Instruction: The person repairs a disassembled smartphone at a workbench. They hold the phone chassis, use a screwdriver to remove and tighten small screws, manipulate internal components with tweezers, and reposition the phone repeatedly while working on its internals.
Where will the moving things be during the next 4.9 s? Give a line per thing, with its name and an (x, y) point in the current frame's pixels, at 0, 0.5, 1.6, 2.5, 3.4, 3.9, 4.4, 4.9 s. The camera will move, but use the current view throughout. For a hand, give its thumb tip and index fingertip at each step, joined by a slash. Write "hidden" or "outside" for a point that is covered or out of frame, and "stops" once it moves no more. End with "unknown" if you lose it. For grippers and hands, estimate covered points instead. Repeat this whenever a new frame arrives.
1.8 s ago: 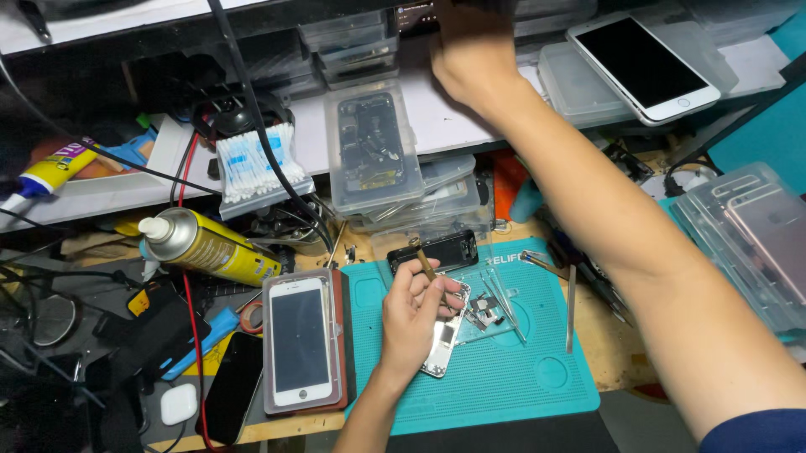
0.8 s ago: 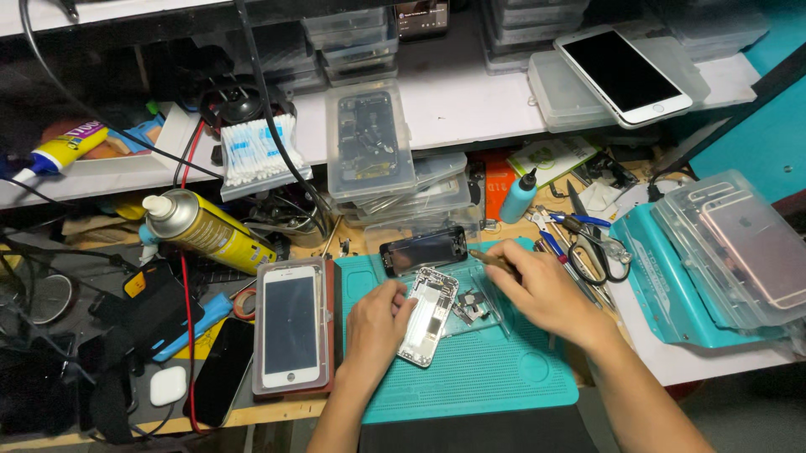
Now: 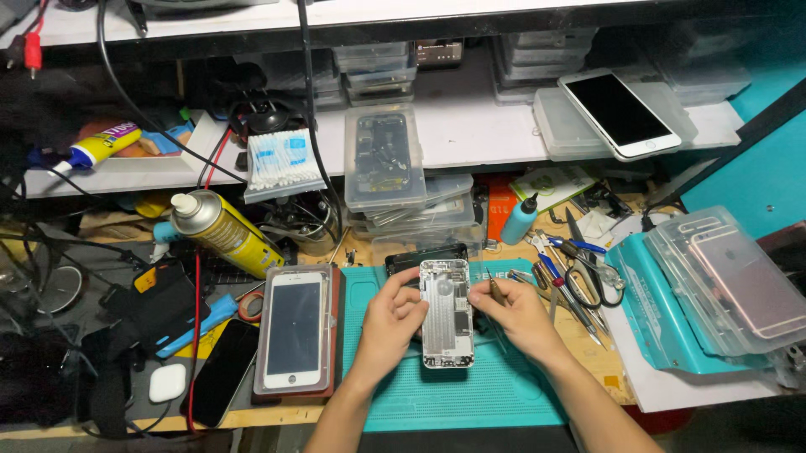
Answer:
silver open phone chassis: (446, 313) (440, 323) (468, 331) (460, 322) (451, 311) (452, 309) (369, 289) (352, 292)
brass precision screwdriver: (497, 293) (489, 299) (505, 291) (499, 289) (507, 299) (508, 300) (488, 277) (481, 288)
left hand: (427, 305)/(424, 272) (443, 288)/(443, 277) (465, 301)/(464, 300) (450, 291)/(451, 285) (453, 297)/(458, 295) (456, 301)/(458, 296) (368, 282)/(371, 272) (347, 290)/(318, 259)
right hand: (474, 298)/(468, 295) (465, 307)/(465, 308) (476, 294)/(486, 303) (470, 295)/(467, 291) (479, 308)/(479, 307) (479, 310)/(479, 307) (480, 285)/(473, 263) (479, 295)/(472, 279)

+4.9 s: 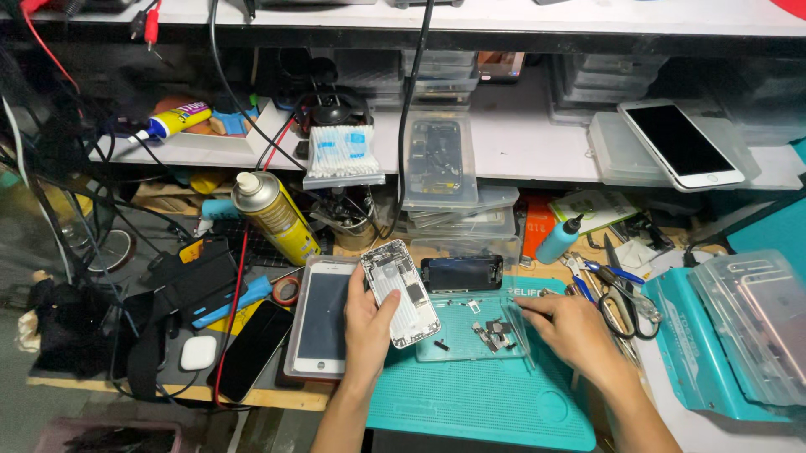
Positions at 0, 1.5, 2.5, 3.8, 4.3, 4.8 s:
silver open phone chassis: (401, 294) (466, 308) (482, 311) (455, 301) (461, 290) (466, 307)
brass precision screwdriver: (529, 308) (536, 329) (543, 333) (568, 333) (543, 302) (519, 299)
left hand: (397, 292)/(370, 258) (482, 335)/(480, 317) (501, 341)/(497, 324) (469, 312)/(467, 306) stops
right hand: (526, 315)/(519, 298) (526, 340)/(517, 325) (531, 338)/(518, 326) (573, 319)/(548, 310) (524, 311)/(518, 307) (510, 309)/(505, 310)

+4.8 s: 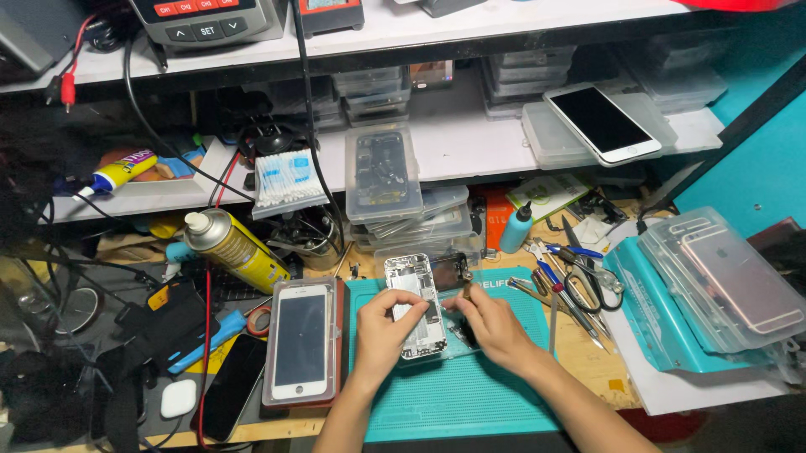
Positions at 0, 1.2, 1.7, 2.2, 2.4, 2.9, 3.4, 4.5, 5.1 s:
silver open phone chassis: (416, 306) (453, 282) (370, 280) (376, 284) (375, 284) (378, 286) (387, 292) (376, 299) (399, 294)
brass precision screwdriver: (467, 289) (496, 274) (498, 272) (464, 296) (462, 299) (478, 273) (487, 279) (484, 283) (493, 281)
left hand: (423, 305)/(420, 303) (437, 293)/(444, 301) (368, 290)/(367, 273) (375, 292)/(374, 274) (374, 292)/(374, 277) (376, 295)/(377, 280) (387, 302)/(350, 264) (384, 309)/(385, 295) (418, 313)/(414, 298)
right hand: (459, 300)/(457, 302) (477, 281)/(469, 284) (500, 253)/(485, 271) (466, 300)/(454, 291) (464, 304)/(452, 295) (466, 276)/(473, 287) (476, 284)/(476, 275) (466, 286)/(468, 282) (494, 283)/(492, 276)

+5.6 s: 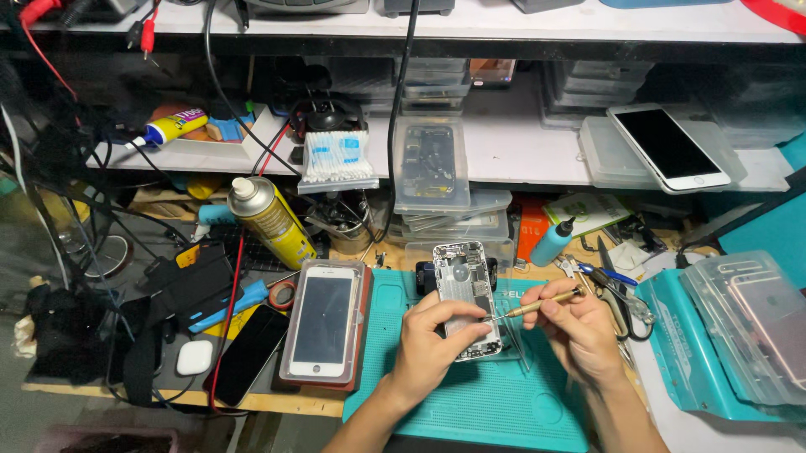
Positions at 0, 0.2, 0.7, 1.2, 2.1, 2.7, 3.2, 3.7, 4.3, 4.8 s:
silver open phone chassis: (466, 299) (466, 300) (467, 307) (442, 303) (459, 306) (471, 304) stops
brass precision screwdriver: (542, 303) (538, 304) (540, 308) (535, 306) (546, 312) (536, 342) (533, 340) (529, 336) stops
left hand: (484, 329)/(479, 314) (486, 330)/(480, 317) (484, 336)/(481, 328) (458, 325)/(457, 317) (473, 324)/(470, 318) (488, 327)/(484, 321) (487, 331)/(481, 324) (484, 331)/(478, 325) (485, 333)/(481, 327) (485, 334)/(482, 330)
right hand: (550, 302)/(545, 294) (547, 303)/(542, 297) (550, 310)/(545, 299) (526, 312)/(521, 311) (540, 315)/(538, 307) (516, 343)/(507, 323) (518, 346)/(510, 329) stops

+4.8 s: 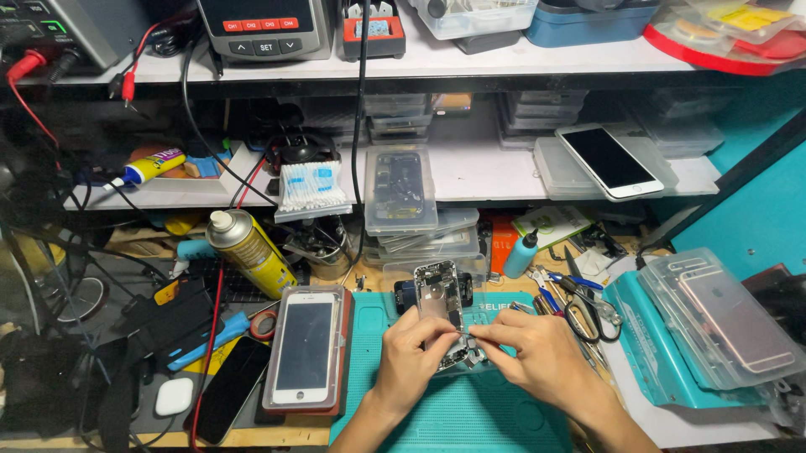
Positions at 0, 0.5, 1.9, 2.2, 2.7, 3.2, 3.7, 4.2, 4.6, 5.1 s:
silver open phone chassis: (440, 311) (442, 313) (443, 317) (441, 317) (435, 318) (434, 319) (405, 307) (358, 306) (343, 310) (388, 311)
brass precision screwdriver: (491, 335) (493, 334) (516, 314) (515, 315) (502, 325) (498, 326) (504, 312) (491, 312) (473, 314) (467, 325)
left hand: (454, 334)/(452, 330) (456, 335)/(447, 321) (454, 323)/(461, 303) (460, 322)/(462, 307) (454, 326)/(459, 322) (452, 326)/(455, 322) (423, 312)/(427, 307) (377, 309)/(380, 301) (362, 311)/(363, 303) (409, 314)/(409, 296)
right hand: (481, 344)/(474, 330) (481, 342)/(475, 328) (508, 330)/(500, 311) (507, 333)/(499, 316) (494, 336)/(485, 320) (490, 339)/(480, 322) (501, 327)/(493, 313) (483, 323)/(478, 309) (465, 323)/(460, 309) (461, 331)/(452, 312)

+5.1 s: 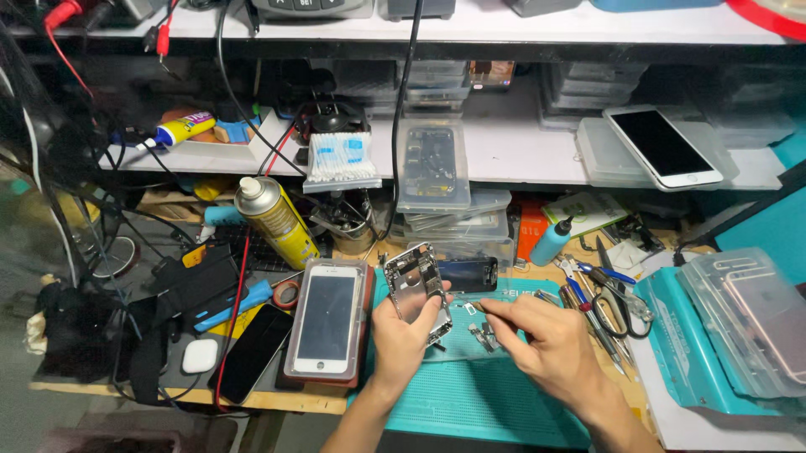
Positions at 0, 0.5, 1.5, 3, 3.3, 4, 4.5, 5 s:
silver open phone chassis: (417, 293) (447, 293) (461, 296) (489, 287) (489, 290) (491, 292) (497, 294) (503, 295)
brass precision screwdriver: (501, 315) (516, 321) (526, 319) (547, 314) (546, 319) (550, 319) (558, 325) (562, 325)
left hand: (438, 298)/(439, 280) (466, 304)/(471, 288) (479, 307)/(482, 295) (504, 300)/(507, 282) (506, 303)/(508, 286) (506, 303)/(509, 288) (514, 308)/(515, 293) (520, 309)/(521, 292)
right hand: (494, 320)/(486, 300) (508, 327)/(500, 303) (510, 321)/(510, 308) (534, 317)/(539, 299) (534, 324)/(543, 303) (534, 319)/(540, 303) (542, 328)/(546, 315) (550, 328)/(552, 314)

